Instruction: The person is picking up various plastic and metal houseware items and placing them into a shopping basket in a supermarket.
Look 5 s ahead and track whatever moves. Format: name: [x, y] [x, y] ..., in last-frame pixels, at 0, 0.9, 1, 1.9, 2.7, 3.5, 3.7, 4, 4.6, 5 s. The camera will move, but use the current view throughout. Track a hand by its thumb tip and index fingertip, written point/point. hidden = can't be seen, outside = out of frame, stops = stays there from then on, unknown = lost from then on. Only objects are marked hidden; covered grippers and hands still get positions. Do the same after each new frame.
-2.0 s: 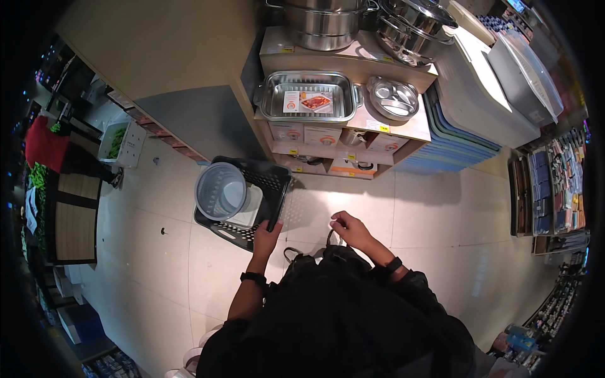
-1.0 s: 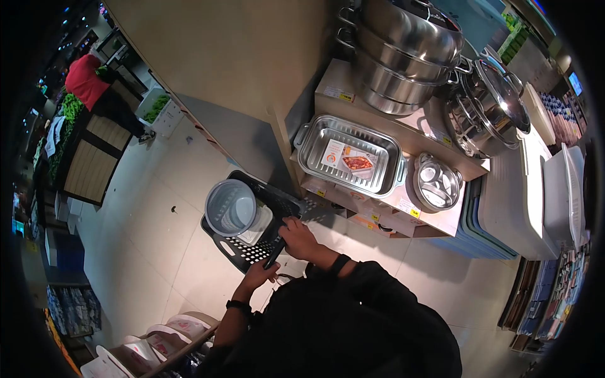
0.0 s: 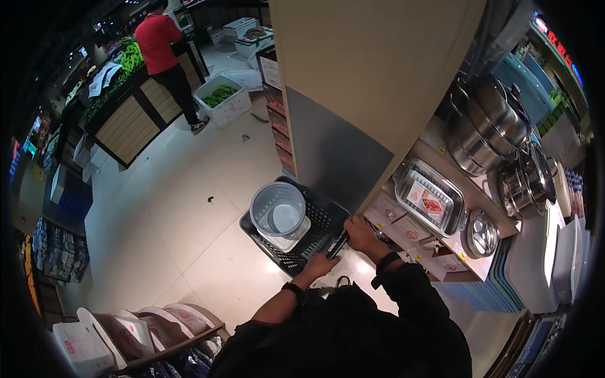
dark gray wheeled shopping basket: [293, 225] [277, 214] [274, 213] [250, 211] [254, 209] [236, 204] [234, 200] [229, 194] [218, 189] [211, 184]
left hand: [341, 256]/[329, 259] [317, 237]/[308, 241] [314, 236]/[305, 239] [287, 238]/[281, 239] [285, 242]/[280, 241] [275, 227]/[271, 227] [270, 225]/[268, 225] [258, 223]/[255, 223] [246, 218]/[246, 218] [236, 212]/[238, 211]
right hand: [349, 234]/[346, 224] [324, 214]/[319, 208] [319, 207]/[312, 201] [298, 214]/[293, 210] [298, 219]/[293, 214] [285, 206]/[275, 193] [282, 202]/[276, 196] [271, 201]/[269, 197] [259, 197]/[260, 194] [249, 191]/[251, 189]

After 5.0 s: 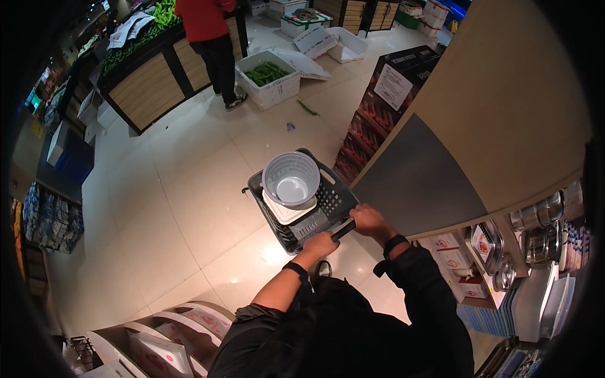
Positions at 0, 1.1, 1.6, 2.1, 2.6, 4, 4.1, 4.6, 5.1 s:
dark gray wheeled shopping basket: [302, 199] [288, 162] [288, 151] [289, 146] [285, 137] [293, 120] [292, 119] [288, 132] [279, 147]
left hand: [337, 242]/[332, 237] [304, 209]/[299, 205] [285, 198]/[282, 195] [273, 194]/[272, 193] [267, 178]/[270, 178] [269, 151]/[265, 149] [268, 148]/[264, 148] [263, 170]/[258, 168] [247, 183]/[245, 179]
right hand: [354, 219]/[354, 215] [324, 194]/[327, 190] [309, 191]/[311, 187] [296, 192]/[301, 187] [292, 179]/[295, 176] [294, 157]/[296, 154] [293, 157]/[296, 154] [288, 174]/[292, 172] [268, 193]/[275, 188]

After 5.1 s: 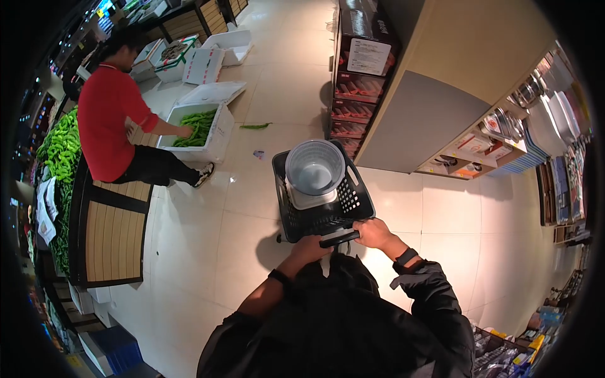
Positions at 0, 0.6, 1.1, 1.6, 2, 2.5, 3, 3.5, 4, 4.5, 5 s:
dark gray wheeled shopping basket: [321, 192] [332, 205] [328, 212] [331, 212] [331, 211] [327, 207] [331, 196] [318, 181] [311, 169] [312, 159] [299, 137]
left hand: [333, 247]/[320, 244] [316, 262]/[306, 253] [309, 269]/[299, 260] [318, 273]/[309, 267] [326, 271]/[317, 267] [335, 265]/[325, 260] [332, 249]/[317, 232] [325, 233]/[310, 219] [321, 221]/[313, 214] [317, 208]/[307, 206] [299, 178]/[293, 175]
right hand: [357, 237]/[357, 227] [342, 257]/[345, 252] [335, 270]/[341, 263] [345, 270]/[349, 261] [355, 258]/[357, 255] [362, 246]/[362, 243] [360, 230]/[360, 225] [351, 211]/[352, 205] [349, 201]/[348, 195] [343, 186]/[342, 179] [327, 161]/[328, 154]

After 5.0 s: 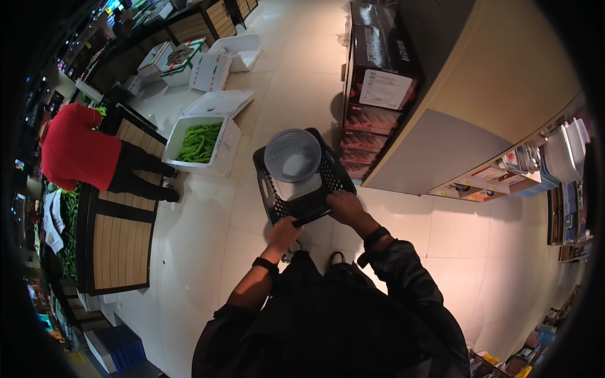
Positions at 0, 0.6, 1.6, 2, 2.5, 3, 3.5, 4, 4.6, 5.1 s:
dark gray wheeled shopping basket: [302, 180] [290, 143] [280, 98] [284, 86] [285, 73] [286, 59] [294, 46] [294, 34] [301, 26] [304, 21]
left hand: [301, 224]/[295, 219] [289, 190]/[285, 183] [275, 143]/[273, 133] [274, 128]/[271, 118] [270, 111]/[269, 101] [272, 92]/[273, 83] [274, 74]/[273, 68] [278, 59]/[278, 53] [282, 49]/[282, 44] [286, 43]/[286, 39]
right hand: [332, 208]/[332, 201] [317, 178]/[318, 168] [302, 131]/[303, 123] [301, 115]/[301, 108] [297, 102]/[298, 95] [297, 84]/[298, 79] [299, 68]/[299, 64] [302, 54]/[302, 51] [303, 42]/[304, 38] [308, 35]/[308, 32]

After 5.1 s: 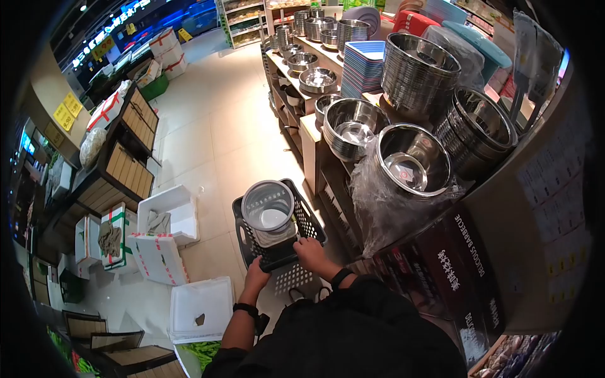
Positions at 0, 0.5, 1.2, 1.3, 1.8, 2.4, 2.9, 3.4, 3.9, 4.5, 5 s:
dark gray wheeled shopping basket: [278, 224] [273, 209] [265, 193] [264, 190] [260, 177] [254, 166] [253, 159] stops
left hand: [270, 270]/[260, 254] [261, 247]/[253, 232] [253, 220]/[247, 206] [252, 216]/[247, 204] [246, 198]/[242, 187] [239, 182]/[235, 173] [234, 169]/[232, 162] [235, 166]/[231, 158] [286, 137]/[292, 139] [342, 162]/[348, 173] [367, 166]/[373, 177]
right hand: [301, 251]/[299, 247] [290, 229]/[288, 224] [280, 202]/[277, 194] [277, 198]/[276, 190] [270, 179]/[269, 171] [262, 160]/[261, 156] [256, 148]/[256, 143] [257, 148]/[256, 140] [287, 152]/[296, 152] [369, 231]/[378, 235] [397, 242]/[399, 239]

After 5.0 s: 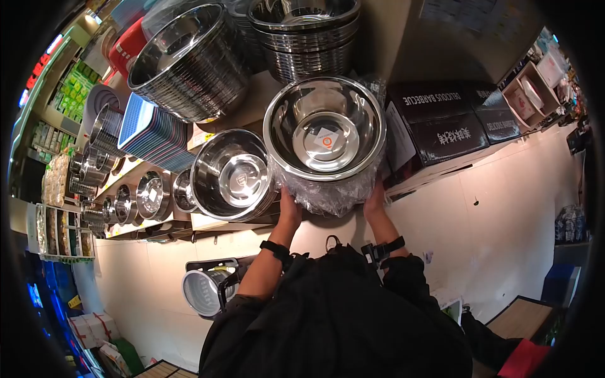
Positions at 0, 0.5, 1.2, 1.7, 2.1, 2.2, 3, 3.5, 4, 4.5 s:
dark gray wheeled shopping basket: [223, 285] [223, 285] [223, 285] [223, 285] [223, 285] [223, 285] [215, 291] [192, 293] [172, 292] [155, 294]
left hand: [283, 180]/[293, 174] [281, 199]/[288, 193] [197, 208]/[215, 202] [198, 196]/[213, 186] [186, 223]/[201, 213] [181, 233]/[195, 222] [231, 310]/[230, 314] [205, 307]/[192, 305] [181, 303]/[177, 304] [167, 302]/[166, 302]
right hand: [379, 169]/[371, 164] [373, 185]/[374, 173] [293, 195]/[297, 184] unknown

